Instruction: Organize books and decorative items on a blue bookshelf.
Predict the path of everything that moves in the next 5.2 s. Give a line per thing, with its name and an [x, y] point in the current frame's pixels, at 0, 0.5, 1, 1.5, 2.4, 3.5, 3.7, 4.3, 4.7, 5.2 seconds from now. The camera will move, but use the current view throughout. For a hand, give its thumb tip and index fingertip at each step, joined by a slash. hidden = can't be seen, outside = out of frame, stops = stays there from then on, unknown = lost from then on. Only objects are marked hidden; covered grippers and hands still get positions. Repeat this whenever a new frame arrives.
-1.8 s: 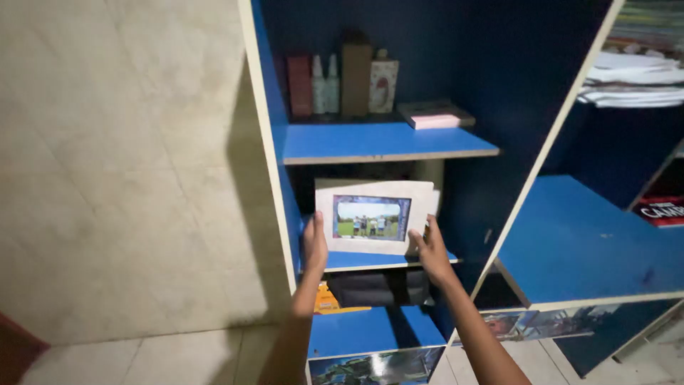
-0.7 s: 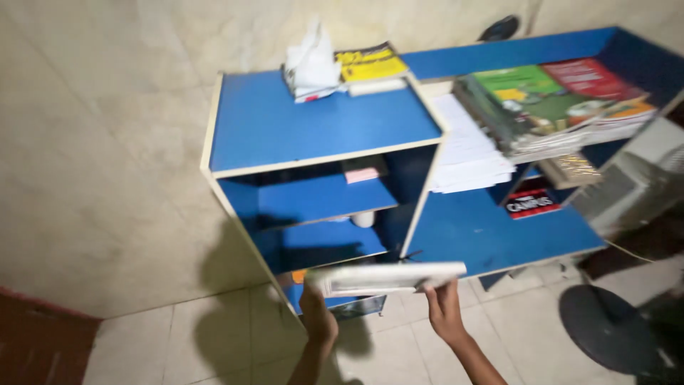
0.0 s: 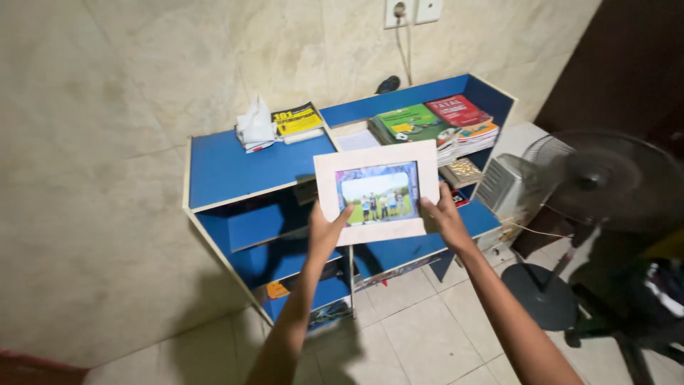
white wooden photo frame: [378, 194] [404, 178] [425, 156] [421, 184] [393, 219] [392, 226] [388, 229] [389, 211] [387, 210] [394, 216]
left hand: [352, 208]/[339, 202] [373, 186]/[364, 179] [392, 159]/[390, 157] [395, 206]/[390, 187] [374, 233]/[373, 221] [360, 219]/[373, 228] [365, 215]/[376, 222] [370, 210]/[381, 210] [364, 203]/[373, 203] [376, 229]/[372, 222]
right hand: [421, 199]/[424, 183] [454, 181]/[453, 165] [459, 164]/[466, 145] [460, 175]/[455, 170] [418, 217]/[416, 210] [417, 220]/[414, 215] [414, 223]/[411, 216] [417, 216]/[415, 207] [417, 218]/[415, 211] [418, 222]/[414, 212]

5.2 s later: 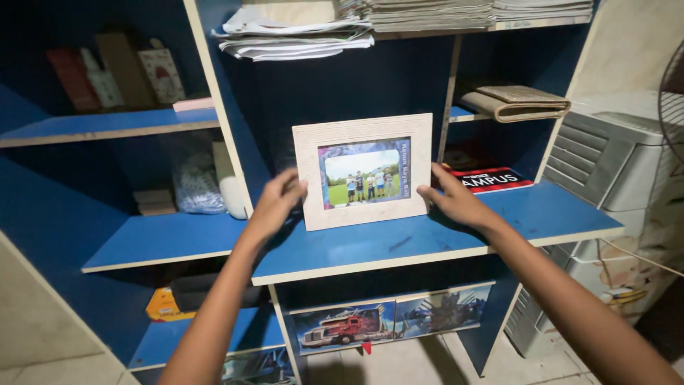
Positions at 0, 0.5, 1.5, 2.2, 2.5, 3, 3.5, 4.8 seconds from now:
white wooden photo frame: [364, 172] [362, 174] [356, 173] [345, 180] stops
tall white vase: [230, 182] [230, 182] [230, 182] [230, 182] [230, 182] [230, 182] [232, 190] [212, 223]
left hand: [300, 179]/[306, 172] [309, 205]/[312, 184] [211, 239]/[227, 242] [5, 281]/[35, 269] outside [143, 229]/[145, 218] [166, 225]/[153, 209] [143, 230]/[164, 214]
right hand: [418, 188]/[414, 168] [414, 192]/[412, 169] [440, 190]/[412, 168] [402, 189]/[395, 153] [357, 164]/[342, 122] [175, 234]/[169, 208] [186, 229]/[204, 196] [181, 250]/[194, 215]

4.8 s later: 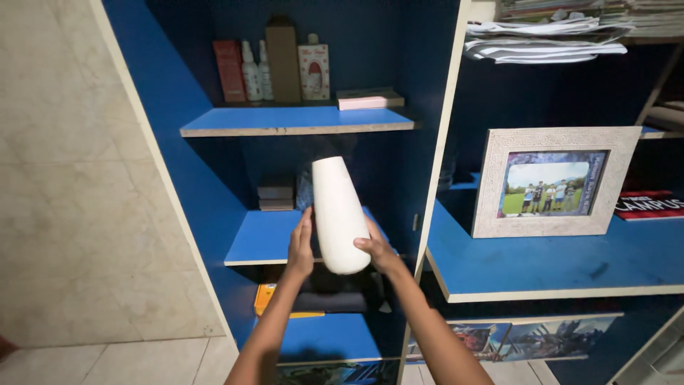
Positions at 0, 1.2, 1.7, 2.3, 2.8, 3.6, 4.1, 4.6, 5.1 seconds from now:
tall white vase: [340, 215] [421, 225] [469, 209] [355, 200] [370, 179] [369, 172] [372, 174] [373, 170] [372, 168]
left hand: [306, 219]/[314, 203] [431, 282]/[406, 214] [469, 259]/[432, 196] [323, 205]/[314, 187] [350, 230]/[349, 199] [362, 232]/[352, 203] [367, 230]/[354, 204] [367, 230]/[356, 204] [359, 225]/[350, 208]
right hand: [353, 243]/[347, 207] [409, 298]/[453, 204] [458, 271]/[493, 192] [340, 241]/[375, 190] [358, 208]/[380, 178] [358, 199]/[365, 190] [364, 199]/[374, 185] [372, 201]/[377, 184] [372, 199]/[375, 194]

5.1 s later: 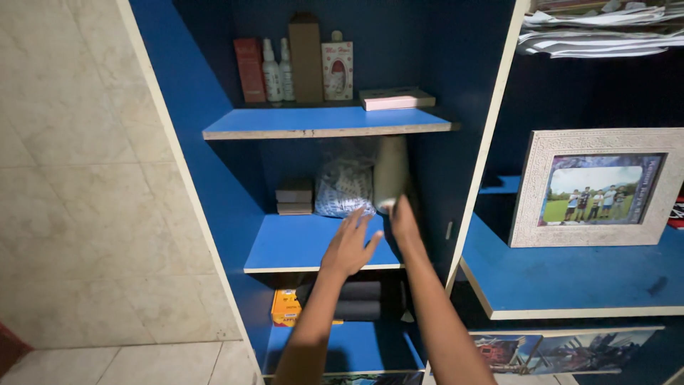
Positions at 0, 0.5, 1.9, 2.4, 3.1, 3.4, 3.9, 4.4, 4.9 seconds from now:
black zippered pouch: [355, 301] [355, 301] [355, 301] [355, 301] [355, 301] [355, 301] [325, 313] [330, 322] [328, 333]
left hand: [380, 235]/[370, 216] [357, 236]/[351, 203] [279, 210]/[276, 211] [286, 212]/[284, 212] [291, 271]/[291, 256] [295, 298]/[290, 280] [313, 319]/[305, 310] [304, 335]/[304, 329] [304, 313]/[276, 308]
right hand: [390, 206]/[393, 201] [358, 211]/[361, 188] [349, 205]/[360, 196] [351, 206]/[362, 195] [340, 237]/[340, 220] [355, 303]/[353, 290] [357, 308]/[362, 268] [371, 312]/[367, 275] [360, 336]/[372, 312]

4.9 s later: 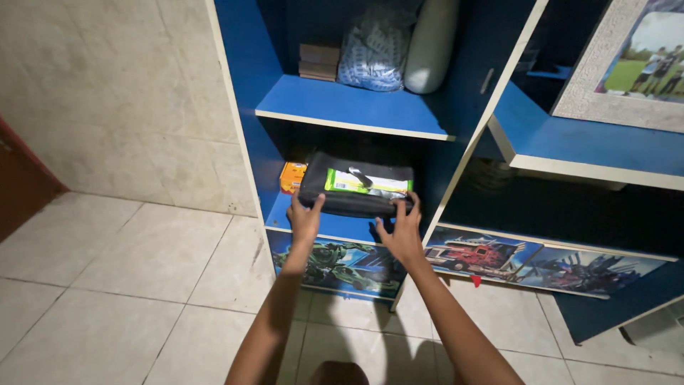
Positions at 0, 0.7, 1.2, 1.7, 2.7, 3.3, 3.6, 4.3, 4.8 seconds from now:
black zippered pouch: [357, 184] [357, 188] [356, 188] [361, 190] [355, 327] [238, 323] [246, 318] [232, 341] [324, 308]
green and white packet: [368, 183] [368, 183] [350, 206] [501, 250] [556, 216] stops
left hand: [322, 195]/[294, 188] [320, 207]/[309, 189] [320, 215]/[309, 195] [325, 211]/[310, 199] [412, 289]/[405, 263] [245, 359]/[218, 354] outside/[255, 362] [218, 383]/[222, 377] [318, 325]/[306, 311]
right hand: [377, 220]/[393, 200] [380, 207]/[397, 186] [380, 212]/[390, 194] [511, 281]/[511, 271] [373, 318]/[368, 301] [342, 358]/[337, 349] [297, 351]/[305, 328] [284, 348]/[286, 335] [395, 331]/[383, 314]

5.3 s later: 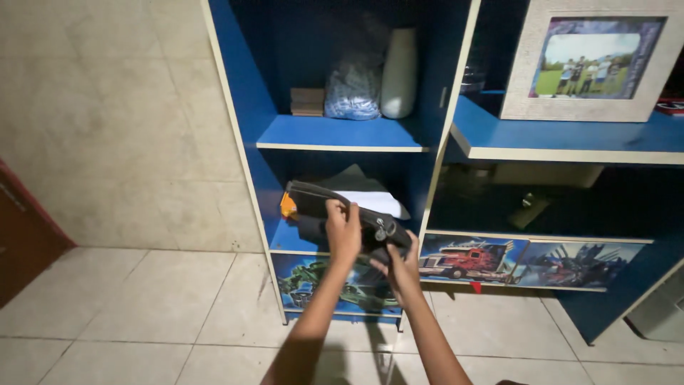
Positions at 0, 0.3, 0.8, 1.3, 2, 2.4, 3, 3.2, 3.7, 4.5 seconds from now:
black zippered pouch: [344, 217] [358, 202] [344, 188] [345, 190] [345, 192] [356, 194] [348, 192] [344, 189] [363, 184] [363, 184]
white printed paper sheet: [370, 197] [370, 197] [370, 197] [370, 197] [363, 212] [371, 217] [425, 279] [426, 269] [436, 268] [499, 280]
left hand: [354, 203]/[348, 204] [344, 211]/[333, 196] [347, 228]/[336, 195] [336, 222]/[329, 200] [340, 172]/[331, 179] [341, 174]/[354, 178] [346, 180]/[341, 195] [349, 179]/[353, 201] [355, 261]/[341, 227] [388, 258]/[392, 253]
right hand: [387, 245]/[403, 229] [402, 215]/[405, 211] [382, 185]/[382, 184] [374, 219]/[384, 201] [388, 226]/[386, 210] [382, 253]/[375, 242] [504, 247]/[504, 243] [503, 239]/[499, 232] [498, 224]/[508, 210] [566, 236]/[561, 230]

